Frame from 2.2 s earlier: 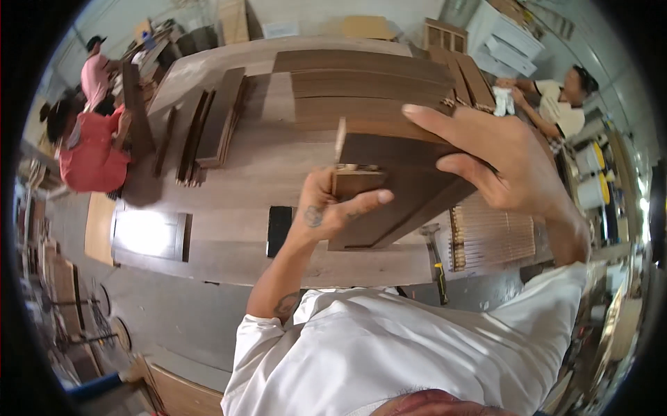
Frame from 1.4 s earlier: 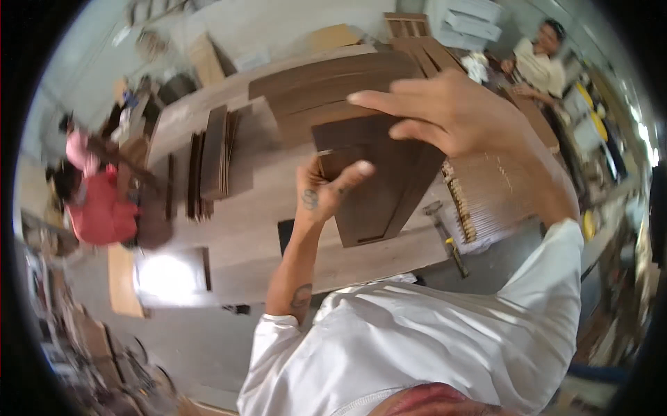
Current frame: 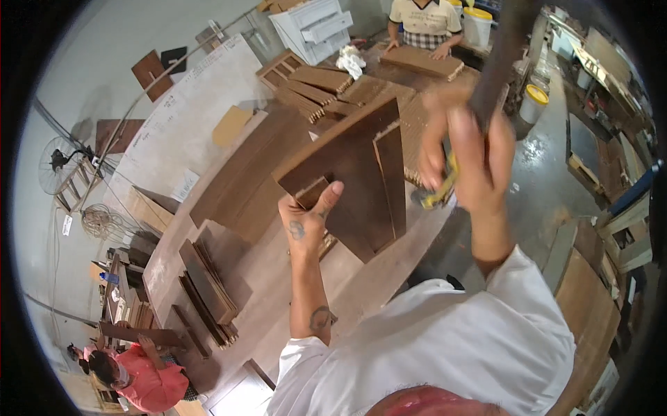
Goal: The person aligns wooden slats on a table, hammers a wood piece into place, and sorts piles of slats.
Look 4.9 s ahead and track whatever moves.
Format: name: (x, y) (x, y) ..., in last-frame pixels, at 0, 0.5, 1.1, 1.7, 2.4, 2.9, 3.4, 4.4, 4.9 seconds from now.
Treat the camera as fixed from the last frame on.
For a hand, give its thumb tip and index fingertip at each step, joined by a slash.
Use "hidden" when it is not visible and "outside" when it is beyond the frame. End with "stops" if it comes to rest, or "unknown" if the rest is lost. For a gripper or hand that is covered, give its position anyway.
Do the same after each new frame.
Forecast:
dark wooden door panel: (352, 177) (353, 192) (358, 186) (363, 193) (355, 179) (262, 242) (247, 217) (265, 224) (291, 359)
hammer with yellow and black handle: (482, 114) (305, 35) (221, 117) (318, 46) (466, 75) (419, 219) (412, 210) stops
left hand: (339, 183)/(328, 185) (338, 195)/(327, 194) (345, 186)/(340, 194) (346, 193)/(337, 193) (352, 211)/(347, 212) (219, 250)/(224, 239) (240, 250)/(239, 238) (256, 253)/(240, 262) (279, 362)/(274, 372)
right hand: (450, 110)/(429, 94) (274, 23)/(284, 26) outside (282, 30)/(295, 32) (430, 11)/(430, 9) (425, 231)/(428, 220) (411, 205)/(405, 206) (361, 285)/(359, 275) (367, 299)/(364, 292)

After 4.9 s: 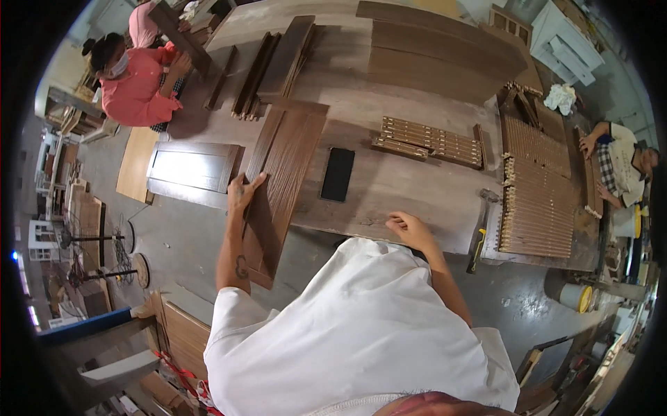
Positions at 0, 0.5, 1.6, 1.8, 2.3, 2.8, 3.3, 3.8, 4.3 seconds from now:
dark wooden door panel: (276, 182) (288, 179) (302, 160) stops
single short wooden slat: (480, 146) (480, 146) (480, 146) (480, 146) (480, 146) (480, 151) (462, 177) (461, 166) hidden
bunch of short wooden slats: (404, 137) (404, 137) (404, 137) (404, 137) (377, 147) (422, 141) (406, 138) (406, 143) (412, 140)
left hand: (267, 173)/(250, 173) (277, 171)/(258, 173) (288, 152)/(272, 152) (339, 144)/(324, 130) (394, 160)/(369, 122) (413, 163)/(414, 118) (413, 167)/(421, 127) (392, 131)/(377, 113) (412, 163)/(414, 119)
right hand: (389, 224)/(392, 216) (399, 214)/(402, 208) (429, 209)/(432, 208) (472, 213)/(483, 208) (482, 189)/(493, 177) (475, 173)/(481, 167) (484, 188)/(483, 177) (483, 165)/(492, 157) (455, 180)/(453, 136)

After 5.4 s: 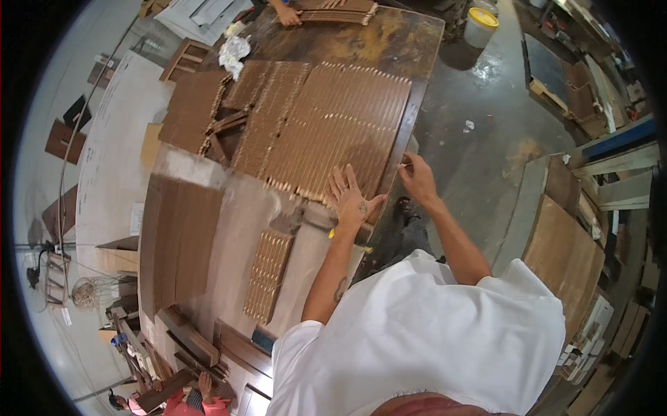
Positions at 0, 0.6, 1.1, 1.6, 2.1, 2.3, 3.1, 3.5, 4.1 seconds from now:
bunch of long wooden slats: (377, 146) (377, 147) (375, 151) (374, 146) (358, 179) (290, 227) (235, 246) (231, 238) (226, 238)
left hand: (385, 199)/(345, 168) (395, 180)/(354, 163) (396, 175)/(353, 152) (394, 174)/(357, 140) (368, 214)/(331, 172) (304, 260)/(264, 223) (247, 272)/(215, 248) (237, 270)/(214, 257) (316, 193)/(282, 167)
right hand: (400, 167)/(406, 153) (414, 116)/(388, 89) (411, 125)/(368, 118) (415, 122)/(366, 117) (407, 148)/(353, 141) (342, 193)/(282, 189) (259, 226)/(223, 225) (250, 220)/(225, 215) (347, 129)/(332, 105)

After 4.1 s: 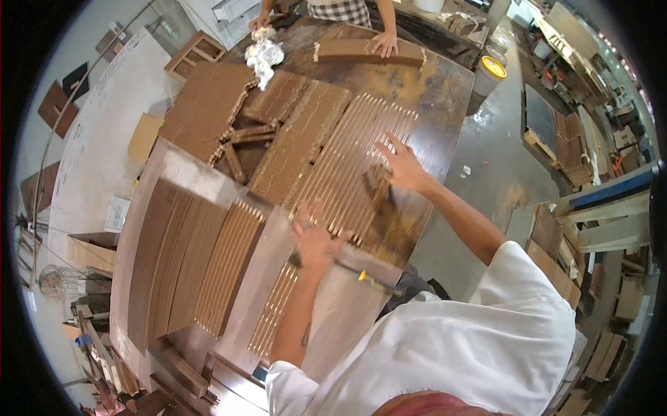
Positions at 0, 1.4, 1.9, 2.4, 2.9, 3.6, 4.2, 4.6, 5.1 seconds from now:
bunch of long wooden slats: (367, 177) (375, 183) (384, 192) (250, 283) (253, 287) (253, 291) stops
left hand: (348, 234)/(314, 203) (395, 209)/(362, 177) (387, 221)/(368, 183) (260, 320)/(223, 294) (263, 321)/(227, 296) (230, 341)/(221, 345) (221, 351)/(218, 341) (219, 348)/(215, 339) (219, 344)/(214, 335)
right hand: (385, 172)/(375, 145) (414, 137)/(387, 120) (428, 163)/(391, 148) (290, 252)/(243, 245) (287, 261)/(243, 254) (266, 221)/(273, 200) (271, 213)/(273, 201) (266, 212)/(265, 203) (261, 212)/(262, 202)

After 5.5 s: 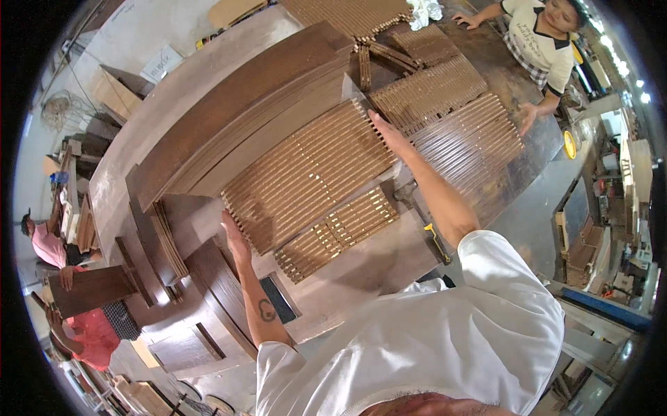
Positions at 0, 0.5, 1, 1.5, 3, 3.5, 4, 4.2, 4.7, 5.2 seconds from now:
hammer with yellow and black handle: (428, 226) (428, 226) (428, 226) (428, 226) (439, 230) (442, 253) stops
left hand: (229, 220)/(227, 207) (225, 203)/(223, 193) (229, 207)/(225, 195) (237, 223)/(236, 211) unknown
right hand: (379, 118)/(376, 113) (368, 99)/(368, 100) (365, 99)/(364, 100) (382, 117)/(375, 114) (436, 223)/(438, 214) (491, 139)/(498, 128) (463, 94)/(469, 69) (468, 92)/(473, 68) (463, 95)/(467, 70) (467, 87)/(475, 63)

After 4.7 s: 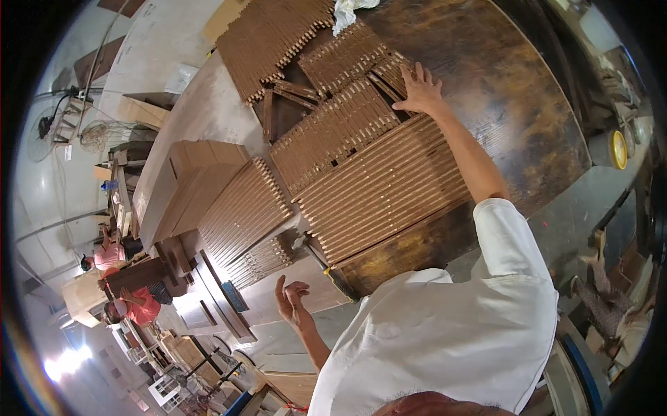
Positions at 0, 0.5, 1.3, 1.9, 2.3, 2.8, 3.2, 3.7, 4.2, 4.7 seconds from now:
bunch of short wooden slats: (272, 255) (272, 255) (272, 255) (272, 255) (272, 255) (272, 255) (274, 246) (275, 243) (264, 297) (271, 312)
bunch of short wooden slats: (394, 79) (397, 70) (275, 286) (260, 287) stops
left hand: (291, 291)/(283, 276) (296, 304)/(285, 292) (282, 306)/(285, 302) (245, 301)/(244, 289) (243, 295)/(243, 279) (260, 303)/(234, 291) (271, 295)/(244, 284) (272, 295)/(244, 286) (272, 296)/(242, 288) (257, 318)/(247, 308)
right hand: (397, 106)/(404, 66) (403, 93)/(414, 54) (299, 297)/(263, 278) (278, 293)/(251, 283) (265, 296)/(270, 271) (283, 272)/(266, 252) (291, 257)/(261, 235) (294, 254)/(260, 232) (287, 310)/(254, 286) (289, 318)/(266, 305)

